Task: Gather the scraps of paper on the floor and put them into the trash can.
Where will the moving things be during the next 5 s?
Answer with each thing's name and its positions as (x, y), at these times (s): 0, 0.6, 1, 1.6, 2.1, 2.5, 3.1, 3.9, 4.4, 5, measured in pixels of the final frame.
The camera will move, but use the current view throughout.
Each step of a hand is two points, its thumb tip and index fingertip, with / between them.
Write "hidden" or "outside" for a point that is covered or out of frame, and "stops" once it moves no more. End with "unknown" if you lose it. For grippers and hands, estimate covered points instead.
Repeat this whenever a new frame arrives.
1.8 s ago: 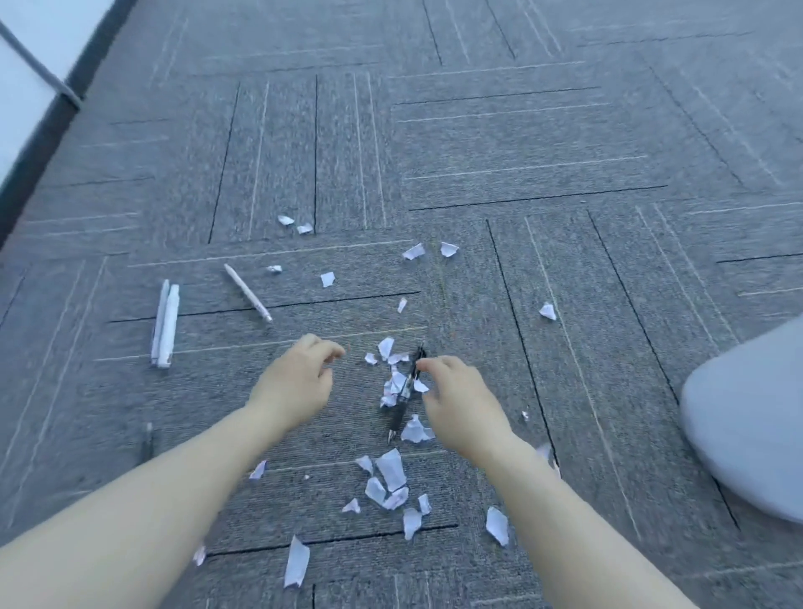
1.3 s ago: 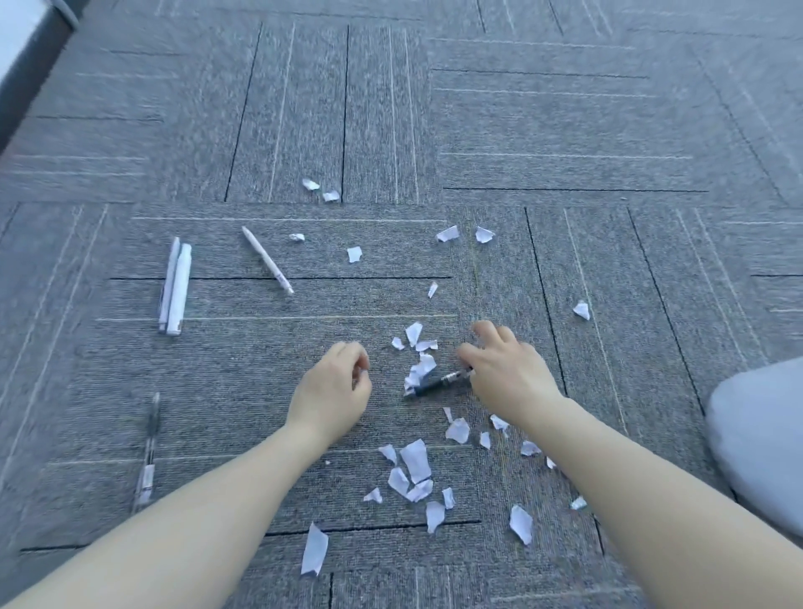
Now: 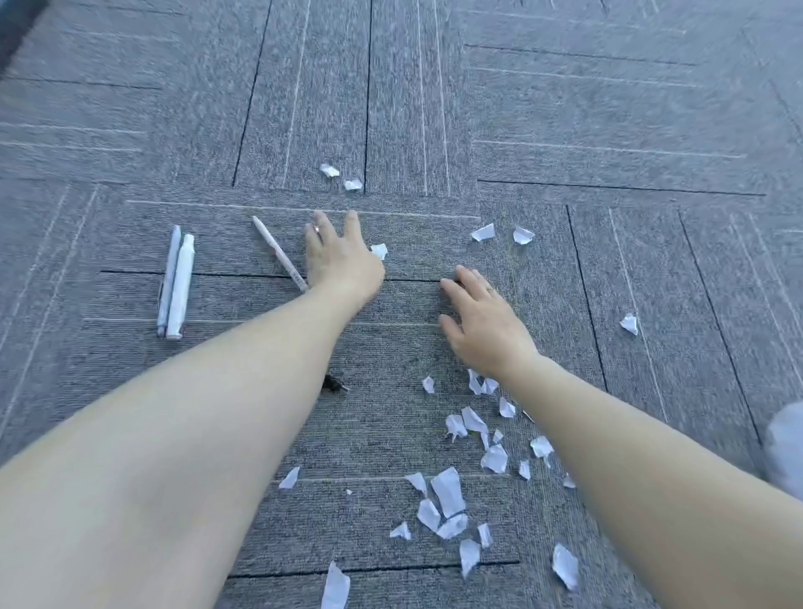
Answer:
pile of white paper scraps: (467, 458) (467, 458) (467, 458) (467, 458) (478, 449) (476, 449) (461, 472) (472, 483) (460, 482) (439, 505)
left hand: (363, 253)/(347, 210) (380, 236)/(374, 205) (369, 193)/(344, 157) (427, 287)/(437, 289) (459, 372)/(469, 362) (477, 364)/(491, 339) (417, 398)/(432, 358) (381, 523)/(371, 452) (272, 577)/(226, 509) (401, 583)/(372, 494)
right hand: (443, 310)/(444, 274) (478, 250)/(486, 214) (449, 276)/(453, 254) (468, 279)/(458, 260) (567, 347)/(562, 320) (596, 368)/(590, 334) (488, 404)/(478, 351) (520, 505)/(537, 452) (490, 487)/(498, 430) (469, 496)/(466, 442)

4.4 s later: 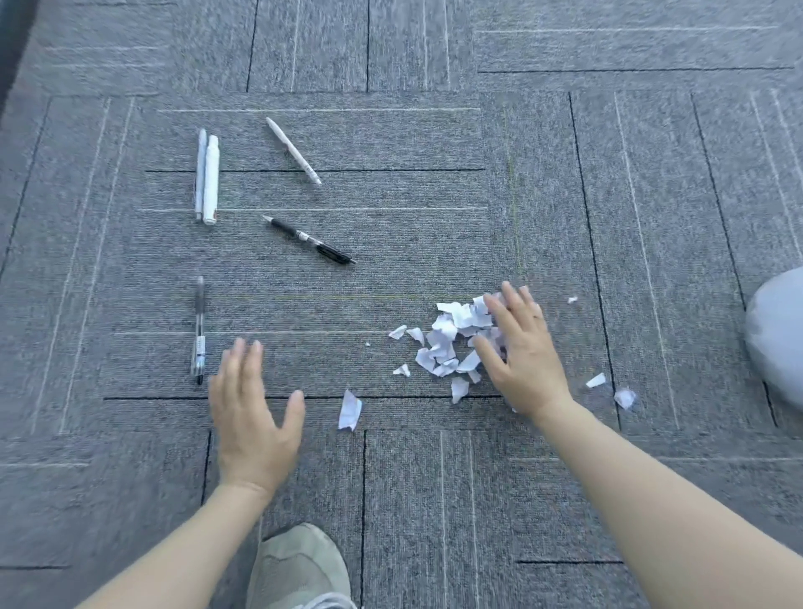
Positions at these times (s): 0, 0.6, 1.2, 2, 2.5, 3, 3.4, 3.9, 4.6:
pile of white paper scraps: (454, 342) (438, 352) (471, 367) (458, 366) (457, 374) (468, 345) outside outside hidden
left hand: (297, 388)/(260, 345) (399, 400)/(374, 334) (489, 384)/(492, 334) (461, 398)/(448, 322) (461, 348)/(459, 345) (478, 322)/(457, 328) outside outside (528, 269)/(537, 270)
right hand: (476, 335)/(486, 292) (455, 335)/(455, 296) (549, 339)/(536, 309) (503, 386)/(532, 341) (479, 354)/(470, 321) (507, 341)/(495, 331) outside outside (623, 287)/(611, 283)

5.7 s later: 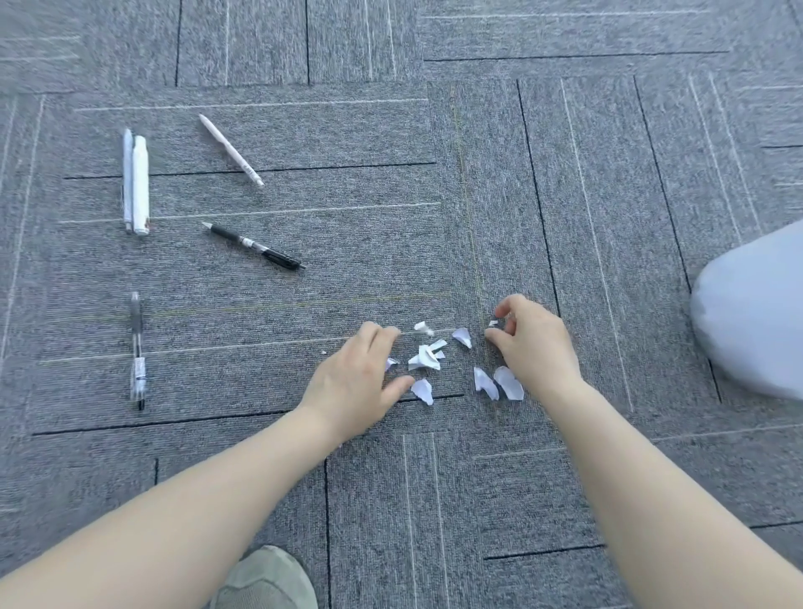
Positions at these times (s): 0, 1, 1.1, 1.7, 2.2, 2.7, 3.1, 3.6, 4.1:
small handful of white paper scraps: (433, 362) (440, 355) (435, 353) (411, 352) (407, 349) (380, 375) (375, 360) (478, 388) (416, 398)
left hand: (410, 373)/(395, 333) (427, 354)/(428, 338) (415, 349)/(424, 341) (348, 341)/(364, 356) (410, 349)/(400, 337) (327, 345)/(322, 347) (323, 353)/(318, 346) (319, 381)/(317, 389) (357, 434)/(334, 421)
right hand: (491, 325)/(498, 315) (452, 330)/(456, 333) (463, 322)/(463, 328) (426, 341)/(432, 339) (451, 337)/(445, 343) (414, 385)/(429, 380) (460, 349)/(439, 355) (469, 395)/(502, 364) (496, 357)/(502, 366)

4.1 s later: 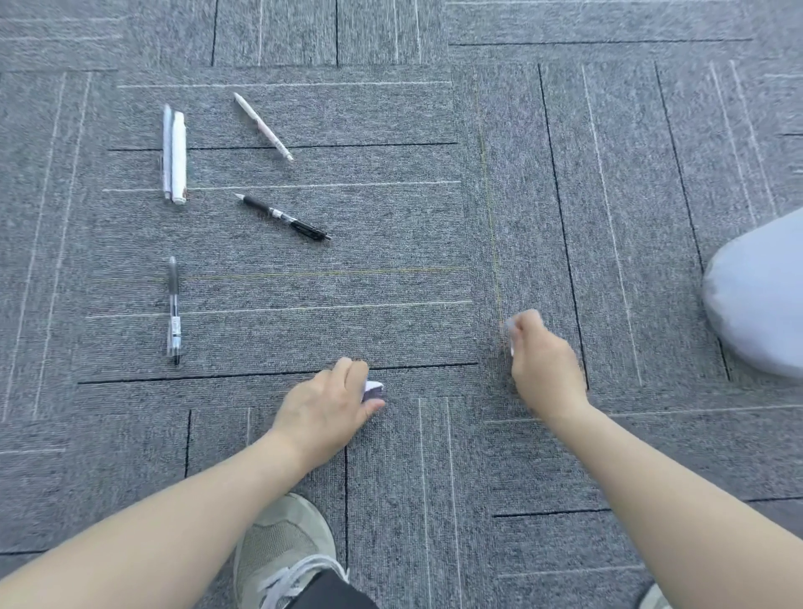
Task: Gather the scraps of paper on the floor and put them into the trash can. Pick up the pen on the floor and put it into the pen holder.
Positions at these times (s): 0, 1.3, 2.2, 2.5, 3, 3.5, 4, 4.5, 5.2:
small handful of white paper scraps: (433, 364) (381, 377) (519, 246) outside outside stops
black pen: (284, 217) (284, 217) (284, 217) (284, 217) (284, 217) (284, 217) (264, 209) (245, 133) (434, 57)
slim pale pink pen: (263, 126) (263, 126) (263, 126) (263, 126) (263, 126) (263, 126) (263, 126) (240, 113) (432, 33)
thick white pen: (178, 157) (178, 157) (178, 157) (178, 157) (178, 157) (178, 157) (178, 157) (179, 139) (369, 12)
slim grey-blue pen: (167, 152) (167, 152) (167, 152) (167, 152) (167, 152) (167, 152) (167, 152) (165, 125) outside
clear pen with grey grip: (174, 311) (174, 311) (174, 311) (174, 311) (174, 311) (174, 311) (179, 284) hidden hidden
left hand: (377, 394)/(355, 383) (356, 384)/(346, 390) (518, 221)/(505, 237) outside outside (389, 197)/(389, 199) (186, 280)/(168, 293) (193, 151)/(151, 151) (390, 36)/(389, 34)
right hand: (511, 328)/(516, 337) (407, 375)/(399, 369) (614, 173)/(603, 191) outside outside (424, 156)/(423, 164) (282, 219)/(284, 205) (262, 138)/(265, 121) (405, 22)/(387, 35)

